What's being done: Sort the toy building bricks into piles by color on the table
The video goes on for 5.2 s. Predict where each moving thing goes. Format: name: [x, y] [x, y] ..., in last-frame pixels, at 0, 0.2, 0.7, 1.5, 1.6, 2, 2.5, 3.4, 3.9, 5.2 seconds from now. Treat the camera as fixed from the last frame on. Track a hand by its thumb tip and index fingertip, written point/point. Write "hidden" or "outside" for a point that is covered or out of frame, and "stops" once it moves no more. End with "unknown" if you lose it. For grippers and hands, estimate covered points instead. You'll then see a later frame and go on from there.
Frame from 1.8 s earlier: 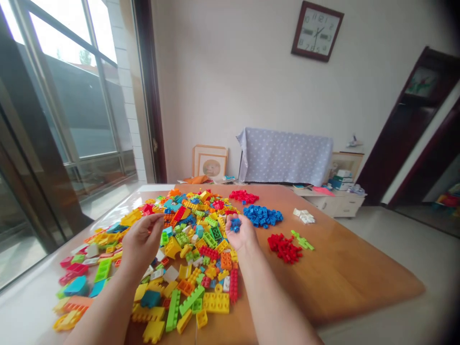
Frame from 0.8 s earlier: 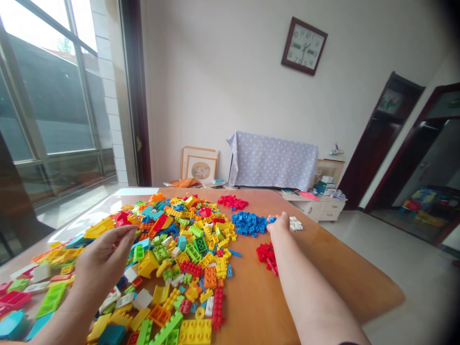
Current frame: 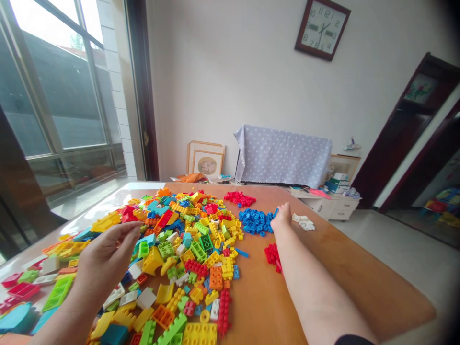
left hand: [142, 232]/[141, 227] [141, 231]/[140, 228] [132, 229]/[134, 227] [150, 270]/[157, 250] [149, 267]/[155, 249] [136, 253]/[140, 236] [121, 254]/[133, 237] [139, 256]/[150, 254] [139, 244]/[148, 241] [146, 252]/[156, 244]
right hand: [288, 204]/[281, 204] [288, 203]/[280, 203] [274, 204]/[265, 202] [160, 275]/[157, 251] [167, 268]/[162, 252] [185, 245]/[182, 239] [198, 238]/[190, 234] [184, 264]/[184, 262] [180, 263]/[183, 264] [172, 249]/[169, 244]

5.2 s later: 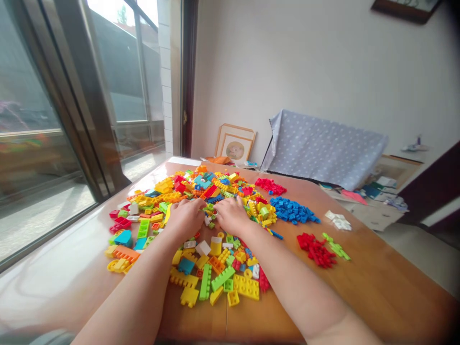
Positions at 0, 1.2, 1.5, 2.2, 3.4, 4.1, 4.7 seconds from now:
left hand: [200, 212]/[206, 209] [199, 208]/[204, 206] [198, 206]/[202, 205] [187, 196]/[188, 191] [180, 193]/[179, 188] [201, 200]/[203, 200] [211, 214]/[214, 214]
right hand: [218, 215]/[214, 211] [227, 220]/[224, 222] [229, 219]/[228, 222] [223, 221]/[221, 223] [216, 230]/[221, 229] [233, 211]/[233, 203] [237, 235]/[241, 227]

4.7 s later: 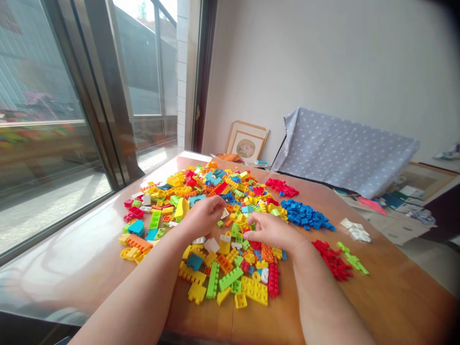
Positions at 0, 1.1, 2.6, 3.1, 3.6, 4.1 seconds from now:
left hand: [221, 211]/[224, 212] [190, 185]/[188, 182] [197, 188]/[197, 185] [210, 187]/[208, 185] [198, 175]/[194, 172] [213, 160]/[209, 162]
right hand: [247, 235]/[251, 227] [222, 233]/[217, 227] [272, 234]/[268, 234] [257, 223]/[253, 218] [251, 226]/[248, 227] [264, 222]/[256, 221]

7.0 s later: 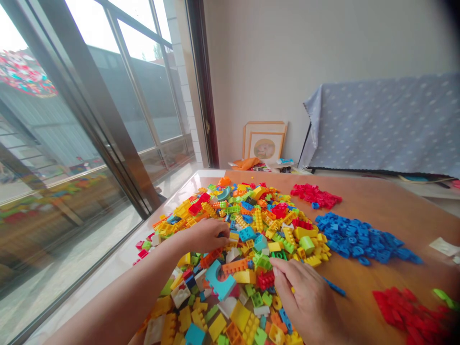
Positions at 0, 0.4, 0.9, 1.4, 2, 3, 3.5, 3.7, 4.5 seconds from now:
left hand: [229, 242]/[227, 242] [213, 244]/[215, 247] [206, 223]/[210, 223] [208, 231]/[210, 231] [204, 221]/[207, 222] unknown

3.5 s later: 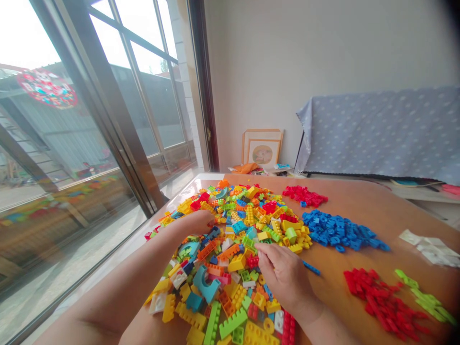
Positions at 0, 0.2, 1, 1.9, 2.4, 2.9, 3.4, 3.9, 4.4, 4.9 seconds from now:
small orange pieces: hidden hidden hidden hidden [280, 253] [284, 260] [283, 258] [286, 258] [292, 252] [312, 246]
left hand: [211, 231]/[210, 230] [209, 230]/[210, 230] [209, 220]/[210, 219] [259, 241]/[264, 237] [207, 214]/[208, 217] [212, 231]/[202, 231] [211, 247]/[216, 247] [213, 260]/[212, 261] [262, 217]/[262, 215] [326, 208]/[322, 208]
right hand: [264, 254]/[256, 250] [264, 255]/[255, 249] [263, 254]/[255, 249] [267, 237]/[255, 247] [276, 238]/[271, 244] [276, 239]/[272, 245] [277, 238]/[272, 244] [279, 237]/[275, 242] [291, 233]/[287, 236] [313, 230]/[308, 231]

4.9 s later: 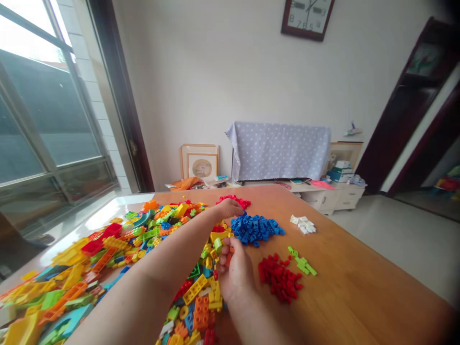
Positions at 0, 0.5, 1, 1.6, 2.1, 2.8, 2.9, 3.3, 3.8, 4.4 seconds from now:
small orange pieces: [229, 256] [233, 252] [246, 249] [250, 245] [254, 244] [249, 245] [248, 246] [248, 245] [245, 247] [242, 249]
left hand: [244, 214]/[242, 215] [253, 215]/[252, 215] [231, 221]/[230, 220] [228, 239]/[223, 234] [221, 235]/[220, 230] [229, 255]/[229, 253] [225, 254]/[225, 254] [212, 253]/[216, 253] [186, 244]/[190, 246] [148, 244]/[152, 243]
right hand: [229, 240]/[227, 242] [236, 236]/[232, 241] [250, 232]/[246, 235] [253, 232]/[250, 234] [260, 231]/[254, 233] [265, 231]/[251, 232] [264, 231]/[251, 232] [262, 230]/[249, 232] [257, 230]/[246, 233] [253, 231]/[243, 235]

